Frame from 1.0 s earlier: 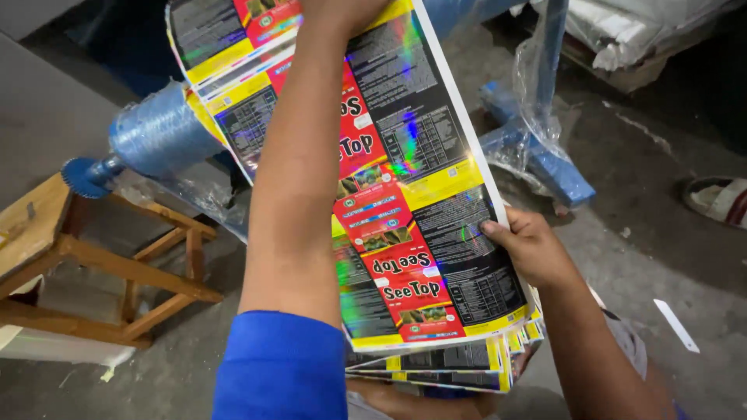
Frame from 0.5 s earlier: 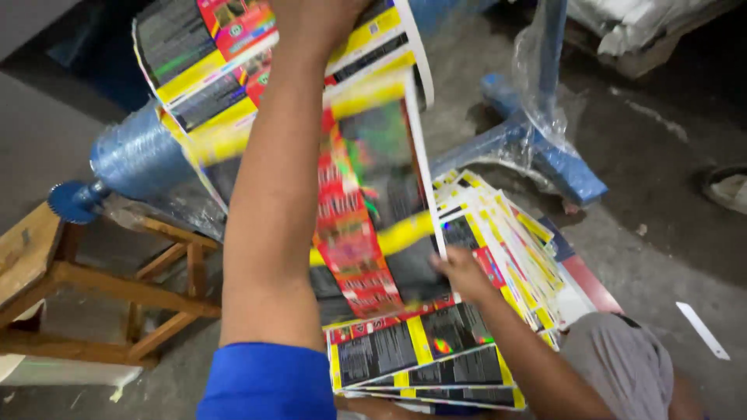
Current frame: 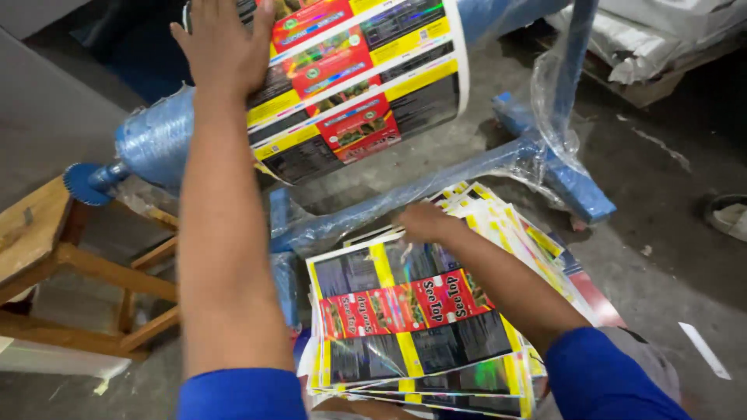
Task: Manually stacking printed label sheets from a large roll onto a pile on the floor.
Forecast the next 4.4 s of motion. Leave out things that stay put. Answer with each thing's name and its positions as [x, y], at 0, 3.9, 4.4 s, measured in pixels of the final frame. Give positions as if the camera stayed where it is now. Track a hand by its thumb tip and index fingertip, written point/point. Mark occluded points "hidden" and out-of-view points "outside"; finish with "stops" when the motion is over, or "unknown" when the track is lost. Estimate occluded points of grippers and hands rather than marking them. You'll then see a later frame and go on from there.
large roll of printed label sheets: [327, 70] hidden [342, 82]
right hand: [401, 236]/[406, 224] [464, 86]/[454, 65] [461, 101]/[458, 107]

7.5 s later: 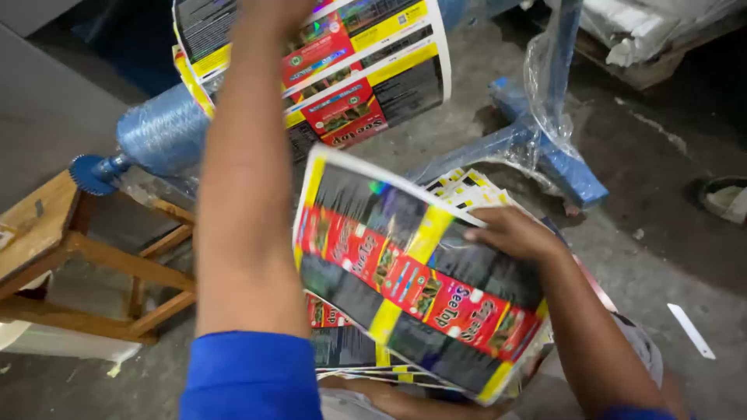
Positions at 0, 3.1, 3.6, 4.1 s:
large roll of printed label sheets: [317, 64] hidden hidden [329, 76]
printed SeeTop label sheet: [411, 280] [408, 353] [408, 353] hidden
printed SeeTop label sheet: hidden [383, 209] [394, 259] [400, 290]
right hand: [468, 237]/[465, 223] [486, 224]/[473, 221] [474, 253]/[474, 252] [420, 156]/[415, 142]

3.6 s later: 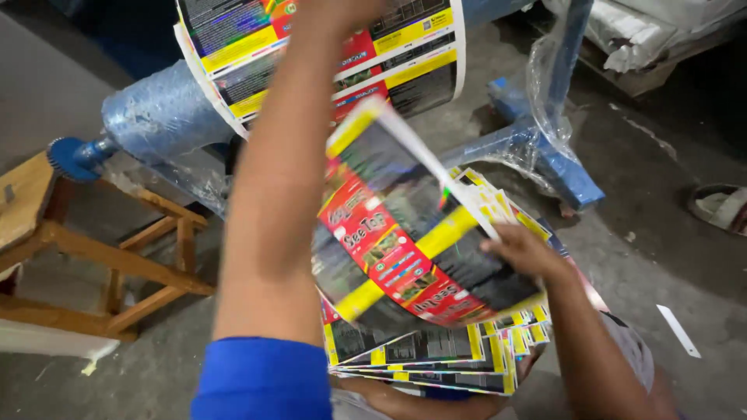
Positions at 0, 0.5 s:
printed SeeTop label sheet: [403, 251] [407, 282]
right hand: [481, 249]/[481, 249] [436, 148]/[432, 135]

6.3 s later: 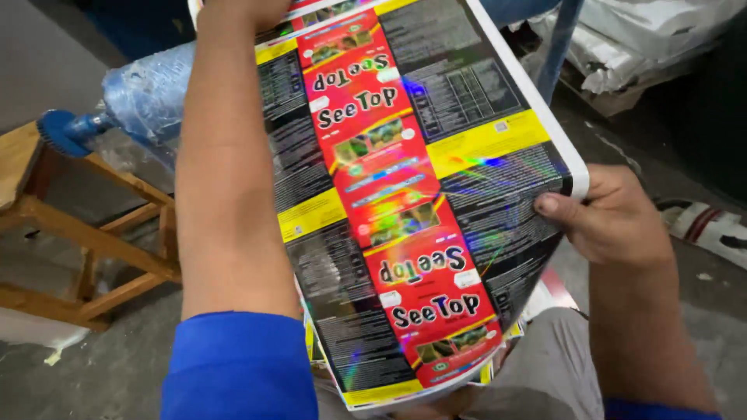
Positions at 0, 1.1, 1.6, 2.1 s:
printed SeeTop label sheet: [388, 192] [383, 203] [394, 292] [394, 292]
right hand: [549, 210]/[531, 196] [442, 260]/[436, 256] [414, 192]/[412, 182] [468, 53]/[459, 50]

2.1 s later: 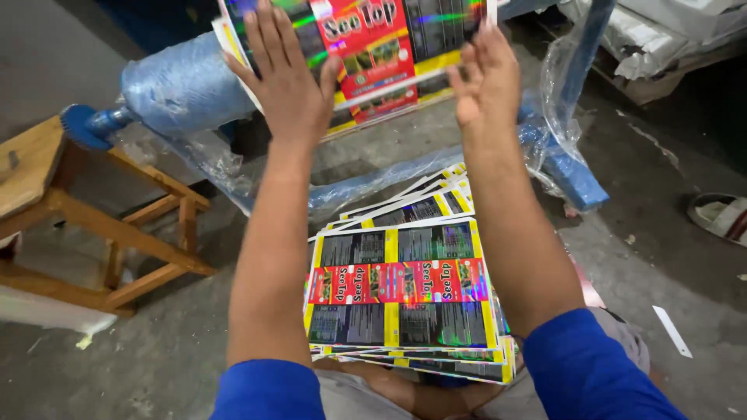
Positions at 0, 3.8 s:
left hand: [338, 56]/[277, 13] [325, 0]/outside
right hand: [493, 30]/[483, 27] [507, 53]/[501, 36]

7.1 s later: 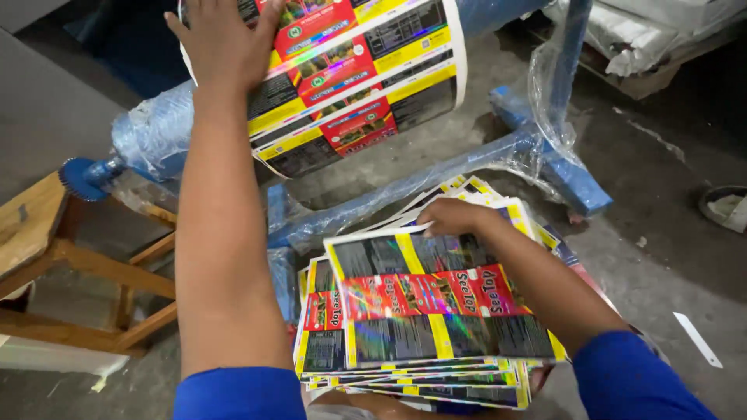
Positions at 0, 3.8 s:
right hand: [428, 239]/[423, 229] [456, 83]/[457, 59]

